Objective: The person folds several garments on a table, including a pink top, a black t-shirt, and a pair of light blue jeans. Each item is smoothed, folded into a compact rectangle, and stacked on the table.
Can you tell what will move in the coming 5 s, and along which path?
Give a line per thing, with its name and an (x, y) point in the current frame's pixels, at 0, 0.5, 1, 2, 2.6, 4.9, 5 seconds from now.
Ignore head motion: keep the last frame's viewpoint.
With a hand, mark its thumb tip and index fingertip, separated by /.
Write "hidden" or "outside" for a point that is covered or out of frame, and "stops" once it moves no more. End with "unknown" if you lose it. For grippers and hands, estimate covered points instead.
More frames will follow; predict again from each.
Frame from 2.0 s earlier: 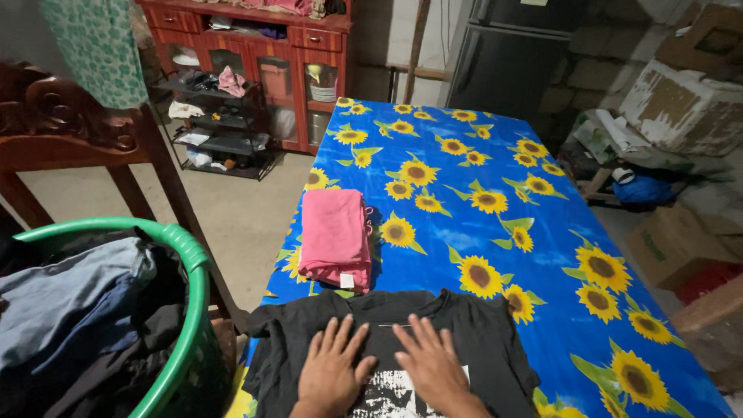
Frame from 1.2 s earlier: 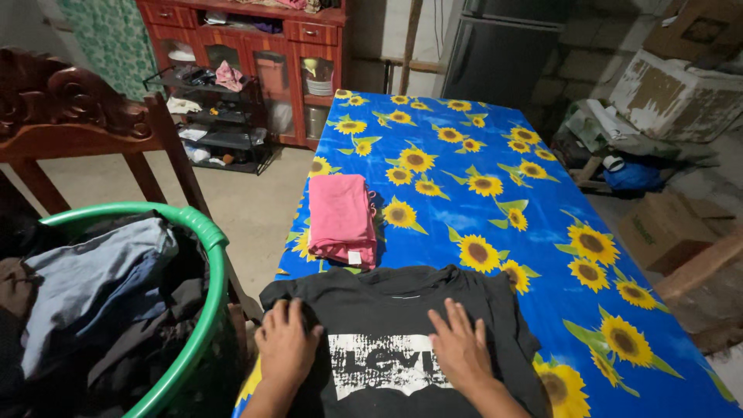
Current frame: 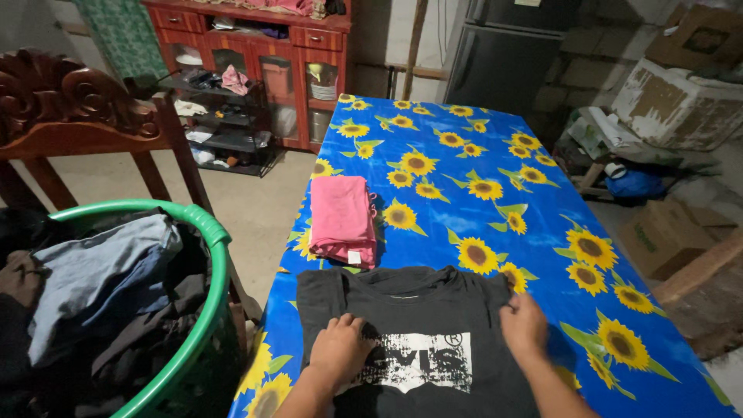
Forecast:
black Levi's t-shirt: (406, 344) (403, 348) (405, 348) (420, 347) (449, 344) (451, 331) (450, 331)
left hand: (371, 343)/(362, 322) (363, 337)/(347, 297) (325, 321)/(307, 302) (341, 309)/(332, 293) (430, 282)/(418, 251) (473, 395)/(495, 386) (478, 395)/(501, 385)
right hand: (506, 305)/(514, 302) (448, 325)/(453, 301) (394, 355)/(398, 326) (354, 406)/(358, 386) (477, 376)/(482, 356) (455, 314)/(452, 289) (458, 309)/(458, 283)

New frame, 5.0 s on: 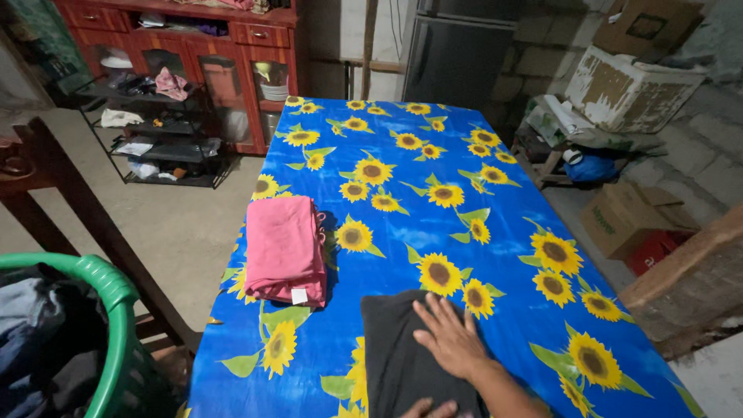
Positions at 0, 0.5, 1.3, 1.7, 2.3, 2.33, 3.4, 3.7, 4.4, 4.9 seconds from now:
black Levi's t-shirt: (412, 360) (418, 365) (419, 393) stops
left hand: outside/(470, 413) (408, 365)/(402, 337) (404, 368)/(385, 327) (416, 398)/(403, 358) (402, 400)/(381, 354) (402, 398)/(382, 352) (385, 365)/(370, 327) (411, 351)/(406, 317) outside/(391, 371) outside
right hand: (418, 335)/(418, 303) (426, 338)/(429, 308) (437, 366)/(448, 333) (422, 394)/(423, 357) (458, 402)/(472, 363) (456, 401)/(469, 362) (439, 368)/(443, 335) (417, 350)/(415, 318) (447, 402)/(443, 364) outside

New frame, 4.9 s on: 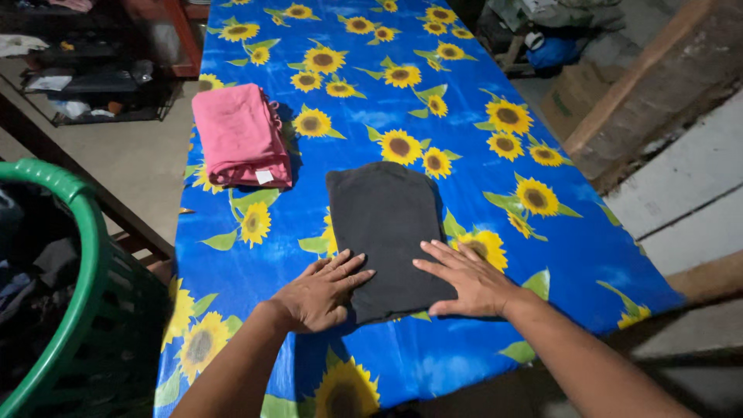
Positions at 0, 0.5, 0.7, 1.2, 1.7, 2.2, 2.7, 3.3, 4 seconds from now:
black Levi's t-shirt: (385, 242) (385, 239) (392, 246) (391, 218) (382, 214) (381, 225) (385, 224) (370, 221) (364, 207)
left hand: (342, 313)/(368, 270) (357, 306)/(377, 293) (362, 294)/(366, 286) (346, 184)/(353, 192) (374, 186)/(363, 167) (372, 217)/(358, 189) (346, 238)/(356, 201) (380, 221)/(361, 197) (368, 214)/(346, 191)
right hand: (433, 311)/(416, 260) (441, 298)/(434, 289) (448, 296)/(440, 290) (420, 184)/(421, 179) (381, 190)/(378, 175) (379, 209)/(374, 184) (387, 202)/(401, 186) (376, 218)/(374, 195) (373, 217)/(367, 193)

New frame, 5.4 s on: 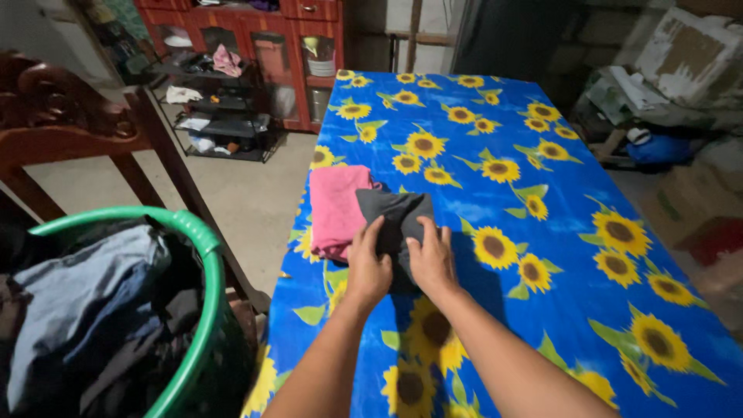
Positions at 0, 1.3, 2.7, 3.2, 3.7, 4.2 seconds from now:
black Levi's t-shirt: (395, 226) (335, 190) (334, 199) stops
light blue jeans: (81, 296) (81, 296) (81, 296) (81, 296) (111, 268) (116, 277)
left hand: (382, 259)/(380, 219) (335, 196)/(328, 181) (187, 284)/(171, 250) (89, 353)/(36, 307) (79, 305)/(76, 300) (127, 339)/(92, 302)
right hand: (410, 240)/(421, 218) (341, 207)/(338, 185) (203, 268)/(202, 231) (125, 324)/(102, 274) (158, 301)/(134, 245) (191, 274)/(152, 265)

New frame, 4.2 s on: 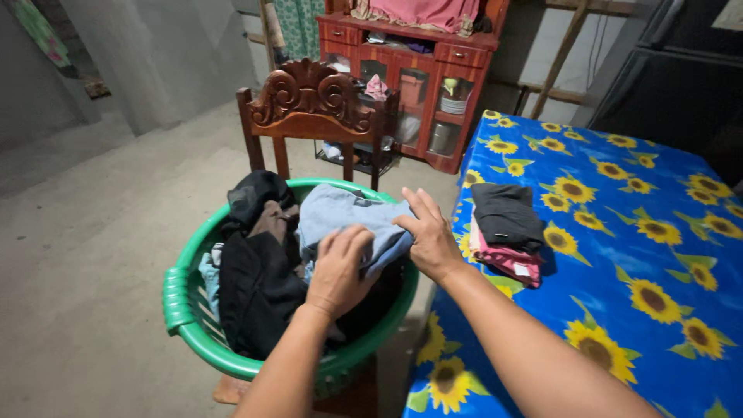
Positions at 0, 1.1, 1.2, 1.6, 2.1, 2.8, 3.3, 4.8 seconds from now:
light blue jeans: (352, 228) (411, 231) (428, 250) (534, 340) (546, 362) (537, 366) (546, 377) (593, 375)
left hand: (372, 269)/(370, 235) (427, 268)/(437, 217) (449, 277)/(470, 237) (565, 401)/(563, 369) (573, 368)/(579, 346) (519, 353)/(485, 337) (564, 400)/(548, 369) (553, 340)/(563, 325)
right hand: (418, 236)/(395, 223) (537, 249)/(542, 219) (577, 264)/(569, 235) (698, 363)/(656, 318) (668, 354)/(652, 334) (614, 392)/(611, 385) (619, 397)/(616, 391) (670, 350)/(654, 346)

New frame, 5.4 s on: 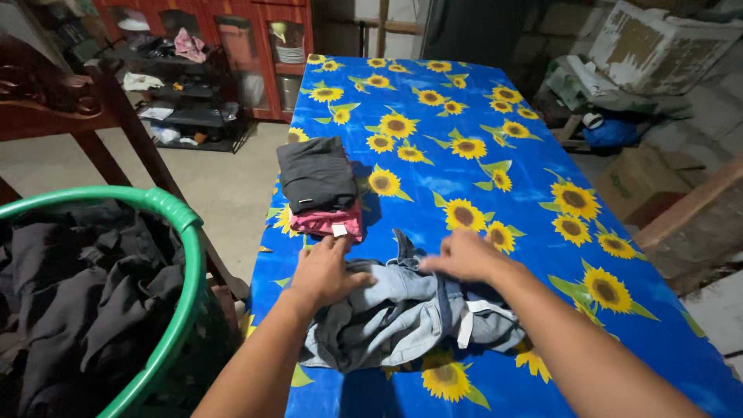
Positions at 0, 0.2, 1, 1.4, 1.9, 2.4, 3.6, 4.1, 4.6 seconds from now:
light blue jeans: (404, 311) (401, 314) (401, 302) (391, 306) (399, 278) (415, 254) (410, 304) (416, 324) (411, 313)
left hand: (372, 281)/(349, 242) (354, 290)/(330, 258) (355, 343)/(335, 266) (329, 314)/(312, 275) (297, 270)/(296, 265) (303, 197)/(305, 191) (371, 354)/(380, 331) (348, 290)/(348, 283) (355, 298)/(333, 273)
right hand: (429, 272)/(448, 263) (438, 294)/(440, 279) (455, 274)/(473, 256) (444, 275)/(451, 255) (495, 238)/(497, 228) (520, 200)/(511, 185) (443, 321)/(428, 286) (442, 300)/(443, 289) (434, 295)/(433, 292)

